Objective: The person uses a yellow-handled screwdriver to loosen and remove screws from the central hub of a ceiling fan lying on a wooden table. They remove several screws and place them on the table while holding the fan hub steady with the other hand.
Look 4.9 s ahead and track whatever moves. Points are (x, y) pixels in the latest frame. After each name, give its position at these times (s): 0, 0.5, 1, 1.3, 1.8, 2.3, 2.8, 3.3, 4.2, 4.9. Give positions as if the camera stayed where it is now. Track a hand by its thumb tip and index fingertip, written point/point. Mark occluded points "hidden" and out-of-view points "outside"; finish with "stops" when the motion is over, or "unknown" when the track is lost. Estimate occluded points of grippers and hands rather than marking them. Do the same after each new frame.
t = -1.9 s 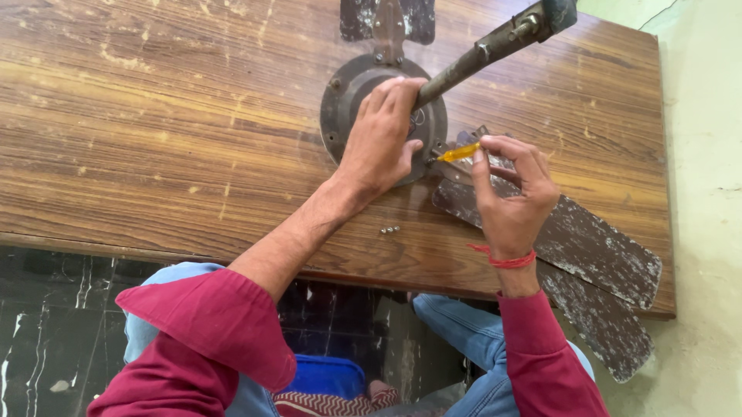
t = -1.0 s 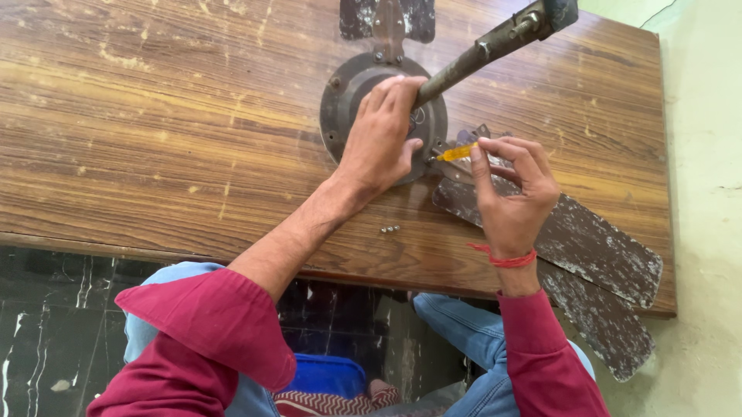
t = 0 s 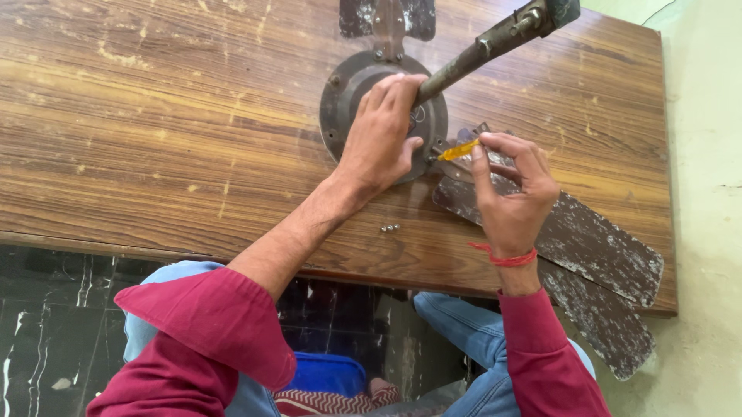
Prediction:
yellow-handled screwdriver: (459, 151) (461, 150) (462, 151) (465, 149) (453, 173) (443, 193) (434, 210) (447, 196) (469, 171) (484, 163)
ceiling fan hub with downrod: (384, 116) (383, 117) (384, 117) (383, 117) (387, 115) (387, 116) (387, 116) (384, 117) (397, 121) (406, 131)
worn brown fan blade: (572, 232) (572, 232) (572, 232) (572, 232) (572, 232) (572, 232) (572, 232) (572, 232) (610, 234) (646, 236)
small metal screw: (430, 160) (431, 160) (431, 160) (431, 164) (431, 164) (429, 165) (408, 213) (399, 228) (405, 237) (405, 237)
left hand: (421, 139)/(422, 81) (420, 139)/(421, 80) (420, 139)/(422, 83) (421, 141)/(422, 82) (412, 135)/(424, 80) (417, 139)/(424, 81) (409, 138)/(420, 81) (407, 136)/(417, 82) (415, 148)/(420, 85) (420, 136)/(423, 99)
right hand: (477, 149)/(482, 138) (480, 150)/(483, 139) (478, 150)/(481, 138) (483, 149)/(487, 136) (475, 152)/(461, 148) (430, 169)/(432, 159) (414, 216)/(415, 210) (405, 231)/(405, 225) (443, 183)/(452, 152) (462, 155)/(468, 139)

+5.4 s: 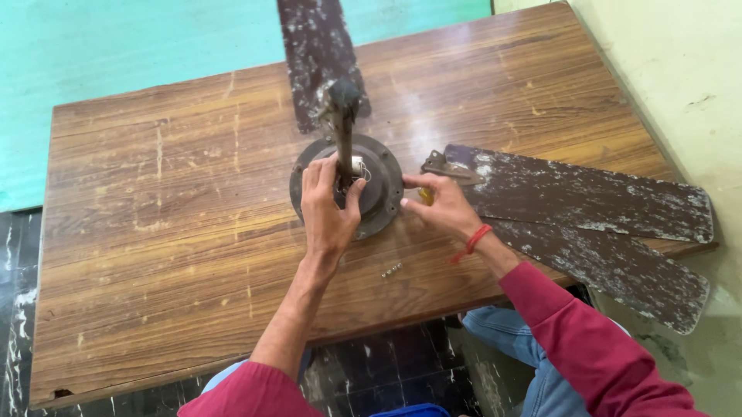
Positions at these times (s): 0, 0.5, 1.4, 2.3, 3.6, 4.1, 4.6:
yellow-handled screwdriver: (425, 195) (414, 229) (438, 164) (408, 150) (406, 154) (400, 160) (403, 164)
left hand: (362, 182)/(343, 151) (358, 175)/(347, 157) (345, 170)/(333, 152) (359, 175)/(347, 152) stops
right hand: (404, 203)/(401, 177) (390, 242)/(380, 228) (432, 153)/(436, 133) (408, 143)/(406, 126) (405, 148)/(401, 138) (400, 156)/(394, 134) (407, 162)/(405, 149)

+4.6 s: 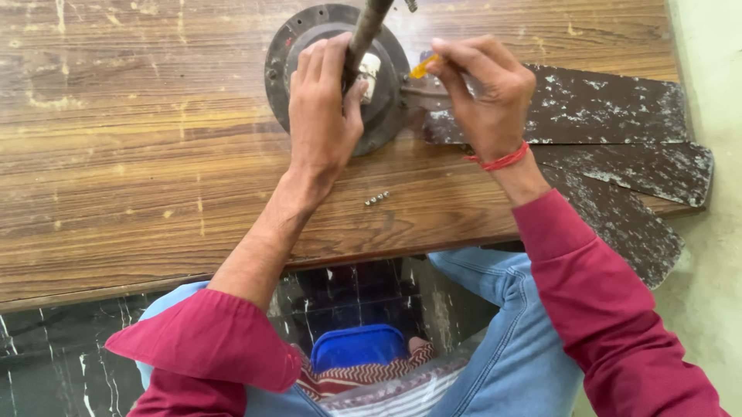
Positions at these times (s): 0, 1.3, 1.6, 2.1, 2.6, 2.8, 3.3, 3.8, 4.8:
right hand: (430, 65)/(433, 44) (429, 60)/(435, 38) (426, 64)/(432, 41) (425, 56)/(426, 44) (434, 53)/(428, 31) (427, 50)/(433, 22) (441, 53)/(442, 32) (444, 51)/(439, 34) (443, 49)/(440, 40)

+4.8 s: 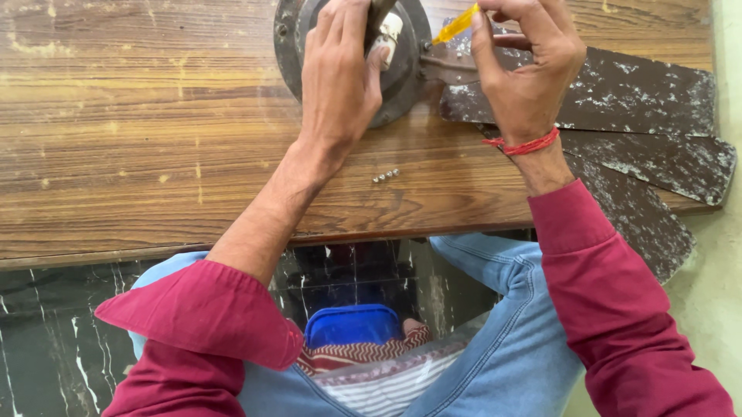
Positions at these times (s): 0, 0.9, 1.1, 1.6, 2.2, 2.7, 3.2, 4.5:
yellow-handled screwdriver: (457, 24) (456, 25) (457, 23) (460, 17) (464, 9) (463, 21) (462, 35) (469, 29)
ceiling fan hub with downrod: (352, 50) (349, 43) (349, 43) (349, 43) (349, 43) (349, 43) (364, 49) (373, 52)
left hand: (383, 50)/outside (459, 60)/outside (541, 175)/(378, 44) outside outside (475, 297)/(324, 123) (443, 71)/outside (418, 68)/(392, 15)
right hand: (478, 12)/(477, 0) (476, 19)/(482, 4) (475, 16)/outside (465, 33)/(476, 16) (465, 37)/(480, 16) (463, 40)/(479, 18) (479, 25)/(487, 0) (482, 33)/(492, 2)

